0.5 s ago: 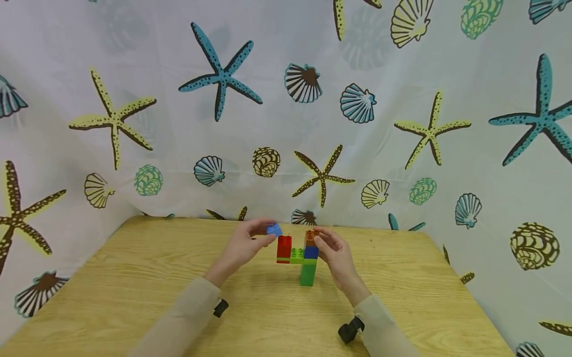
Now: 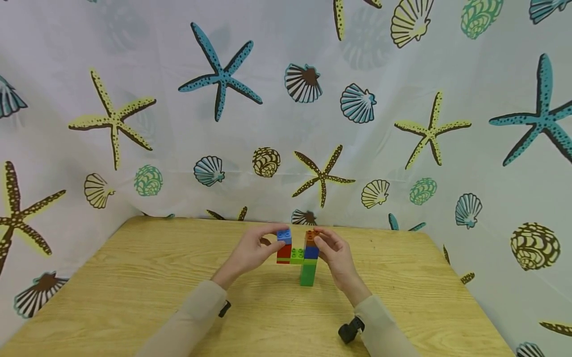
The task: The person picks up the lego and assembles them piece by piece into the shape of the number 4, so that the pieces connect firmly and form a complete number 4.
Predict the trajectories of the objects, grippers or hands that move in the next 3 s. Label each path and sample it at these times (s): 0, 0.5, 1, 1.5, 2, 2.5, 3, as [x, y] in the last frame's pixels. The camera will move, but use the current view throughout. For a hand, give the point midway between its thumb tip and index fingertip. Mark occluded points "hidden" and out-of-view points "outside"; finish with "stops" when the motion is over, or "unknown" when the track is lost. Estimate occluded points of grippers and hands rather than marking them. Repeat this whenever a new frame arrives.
multicolored lego number 4 assembly: [301, 259] [301, 259] [301, 259] [300, 259] [295, 257] [290, 256] [290, 260]
left hand: [273, 229] [273, 235] [273, 236] [269, 230] [263, 227] [260, 228] [258, 236]
right hand: [298, 227] [297, 227] [297, 227] [294, 230] [289, 230] [285, 232] [283, 238]

